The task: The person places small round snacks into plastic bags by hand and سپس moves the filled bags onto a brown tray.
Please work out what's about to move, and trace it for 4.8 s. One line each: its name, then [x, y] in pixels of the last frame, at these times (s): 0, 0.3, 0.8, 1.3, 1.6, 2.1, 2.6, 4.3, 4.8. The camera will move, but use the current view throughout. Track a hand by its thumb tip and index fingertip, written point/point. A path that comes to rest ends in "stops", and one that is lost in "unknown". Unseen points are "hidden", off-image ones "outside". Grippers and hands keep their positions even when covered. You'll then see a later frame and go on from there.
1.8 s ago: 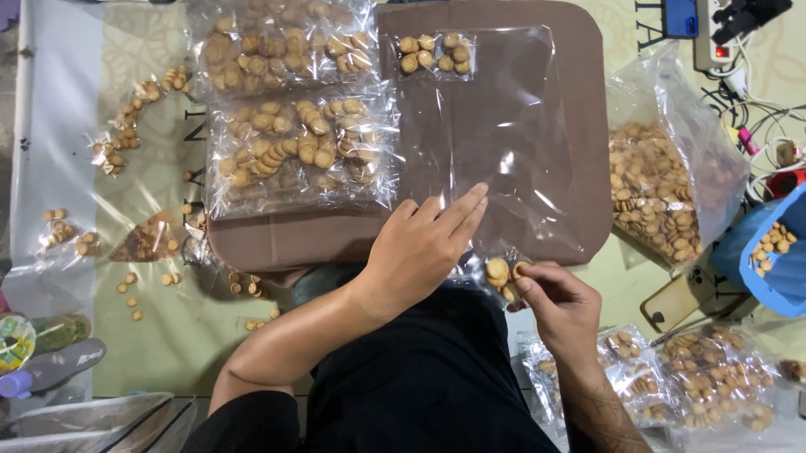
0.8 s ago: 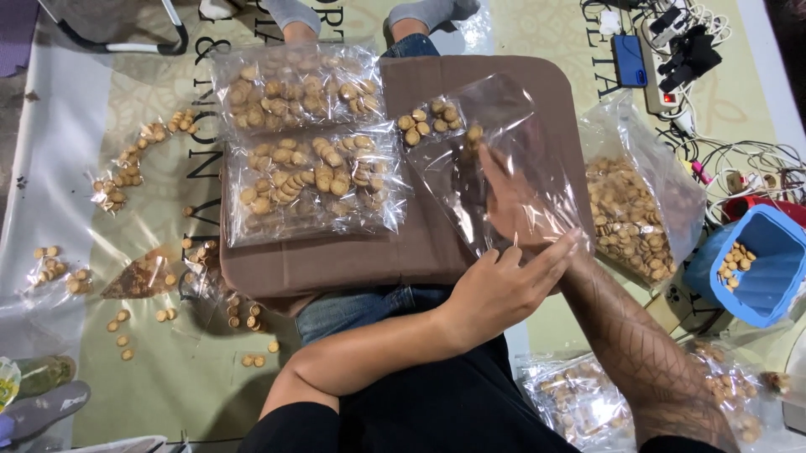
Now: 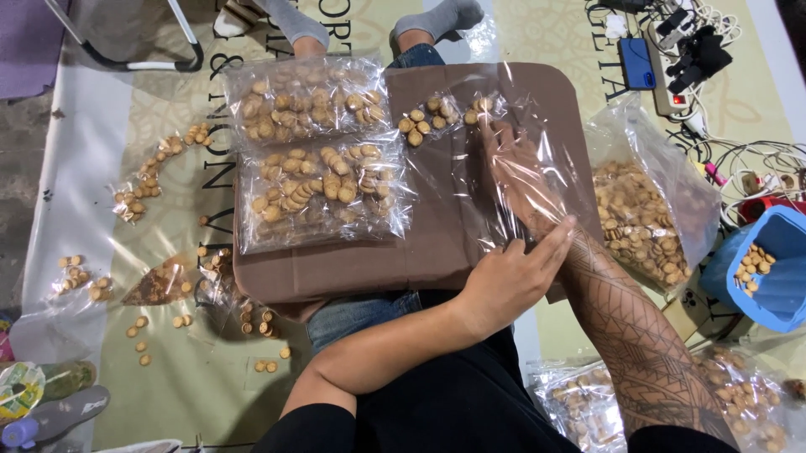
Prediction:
large clear plastic bag: [504, 164] [505, 164] [503, 164] [498, 163] [495, 147] [500, 168] stops
small packet of round biscuits: [479, 108] [480, 105] [473, 104] [465, 101] [464, 98] [478, 96] stops
small packet of round biscuits: hidden hidden hidden hidden hidden hidden hidden [149, 128] [89, 111]
left hand: [536, 261]/[566, 235] [538, 266]/[570, 237] [535, 261]/[566, 232] [536, 262]/[571, 226] [566, 227]/[569, 188] [517, 141]/[483, 118] [517, 143]/[490, 112] [158, 137]/[144, 123] [83, 131]/[46, 123]
right hand: [495, 176]/[475, 116] [499, 168]/[487, 116] [497, 154]/[484, 118] [494, 156]/[470, 119] [509, 164]/[497, 127] [499, 187]/[496, 151] [534, 280]/[515, 265] unknown

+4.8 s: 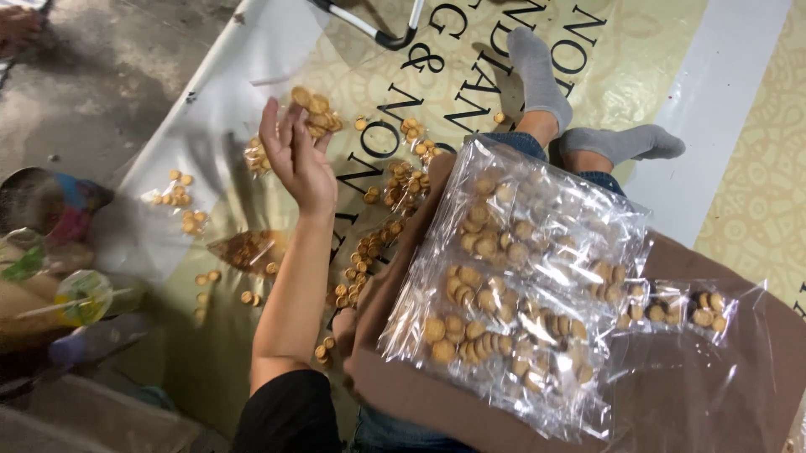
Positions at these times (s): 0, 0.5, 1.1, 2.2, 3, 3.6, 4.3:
large clear plastic bag: [690, 371] [690, 371] [690, 371] [690, 371] [690, 371] [690, 371] [660, 395]
small packet of round biscuits: [314, 111] [356, 298] outside outside outside outside outside
left hand: [296, 129]/[267, 105] [326, 313]/[299, 252] outside outside outside outside outside

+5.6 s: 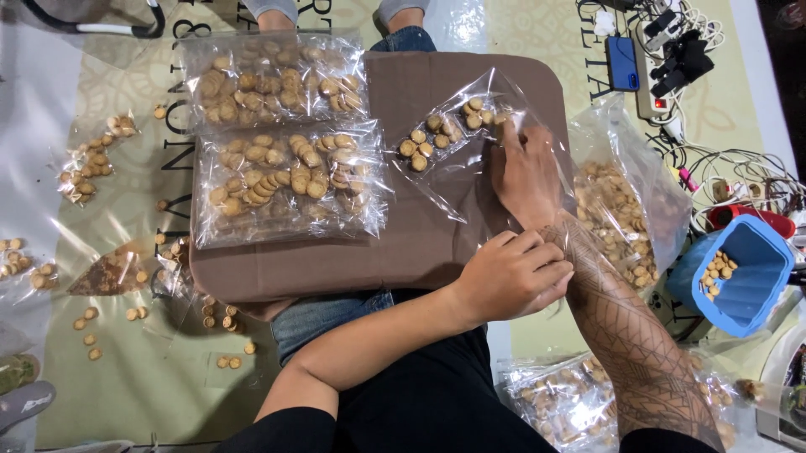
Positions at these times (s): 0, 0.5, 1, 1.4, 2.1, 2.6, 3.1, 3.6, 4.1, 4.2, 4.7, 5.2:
large clear plastic bag: [497, 170] [494, 165] [494, 170] [500, 171] [488, 168] [501, 180] [483, 180] [448, 168] stops
small packet of round biscuits: [506, 122] [514, 103] [502, 101] [491, 100] [487, 92] [495, 87] [491, 75] stops
left hand: [571, 272]/[562, 271] [570, 275]/[563, 274] [575, 277]/[564, 274] [575, 276]/[565, 270] [567, 177]/[570, 138] [528, 140]/[496, 107] [516, 143]/[494, 106] [497, 216]/[489, 188] [492, 331]/[508, 295] [448, 374]/[460, 342] [125, 288]/[112, 283] [185, 306]/[170, 303]
right hand: [494, 151]/[510, 122] [495, 147]/[504, 123] [493, 148]/[497, 119] [497, 159]/[497, 110] [500, 157]/[504, 115] [502, 184]/[503, 151] [513, 286]/[516, 240] [431, 296]/[434, 262] [450, 325]/[450, 308] [449, 319]/[448, 306] [444, 304]/[438, 297] [441, 300]/[435, 294]

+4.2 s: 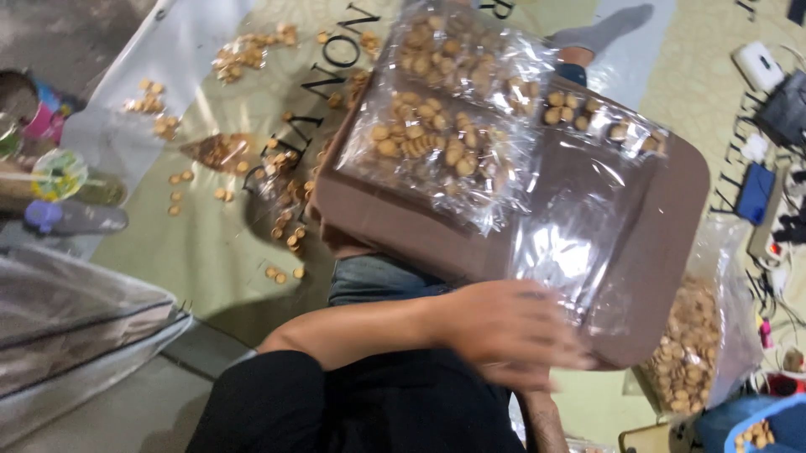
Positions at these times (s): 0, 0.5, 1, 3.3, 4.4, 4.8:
small packet of round biscuits: hidden hidden hidden [294, 30] [547, 262] [648, 318]
left hand: [551, 383]/[583, 361] [249, 165]/[240, 156] [280, 206]/[270, 197] [297, 46]/[293, 32] [507, 284]/[526, 288] [550, 287]/[554, 280]
right hand: [500, 339]/[505, 327] [501, 324]/[498, 314] [501, 318]/[497, 310] [491, 320]/[491, 314] [506, 297]/[517, 271] [616, 327]/[629, 328]

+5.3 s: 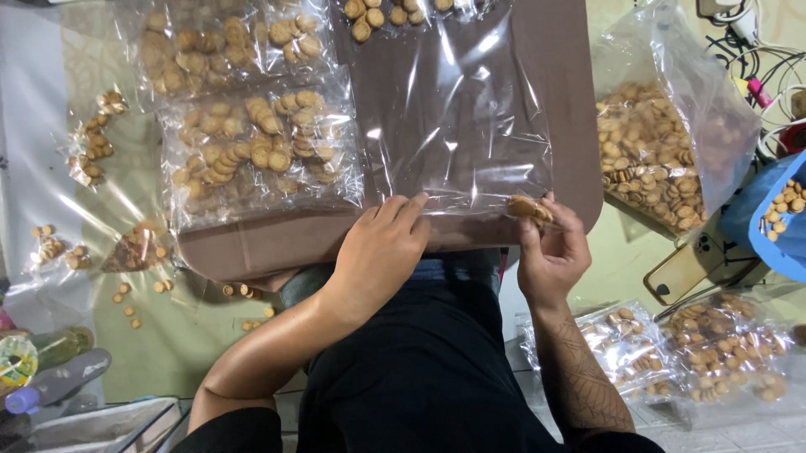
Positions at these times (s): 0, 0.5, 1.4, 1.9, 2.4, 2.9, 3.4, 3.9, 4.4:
large clear plastic bag: [447, 107] [457, 110] [455, 102] [453, 99] [455, 99] [456, 102] [462, 125] [470, 120] [441, 134]
small packet of round biscuits: [530, 209] [475, 262] [457, 171] [421, 121] [403, 99] [372, 96] [383, 91] stops
left hand: [414, 228]/[420, 224] [416, 228]/[438, 204] [434, 234]/[463, 194] [445, 240]/[467, 218] [446, 246]/[463, 221] [462, 258]/[468, 229] [449, 197]/[408, 128] [440, 191]/[400, 130] [297, 345]/[310, 325]
right hand: [523, 218]/[547, 204] [480, 259]/[489, 259] [481, 184]/[472, 170] [445, 153]/[433, 113] [454, 155]/[417, 111] [424, 157]/[381, 123] [433, 185]/[418, 139] [463, 282]/[447, 245] [367, 302]/[360, 296]

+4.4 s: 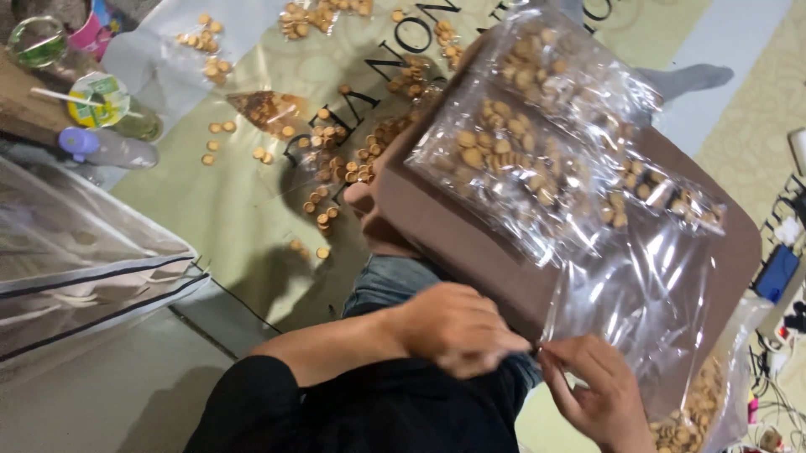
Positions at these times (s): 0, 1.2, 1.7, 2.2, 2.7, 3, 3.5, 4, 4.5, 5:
large clear plastic bag: [636, 277] [649, 278] [649, 278] [649, 278] [649, 278] [649, 278] [649, 278] [649, 278] [660, 291] [677, 284]
small packet of round biscuits: hidden [420, 57] outside [544, 241] [582, 321] [589, 330] [614, 333] [713, 411] [630, 393] [646, 358]
left hand: [502, 352]/[525, 347] [424, 63]/[417, 56] [393, 17]/[375, 3] [528, 264]/[518, 210] [543, 320]/[569, 299] [577, 316]/[581, 305] [608, 317]/[623, 324] [591, 382]/[625, 356] [629, 351]/[648, 353] [667, 355]/[692, 354]
right hand: [544, 358]/[539, 347] [532, 263]/[530, 258] [556, 269]/[551, 262] [562, 272]/[566, 270] [604, 324]/[596, 316] [615, 333]/[617, 313] [632, 346]/[619, 341] [716, 420]/[742, 447] [619, 396]/[645, 410] [628, 365]/[633, 366]

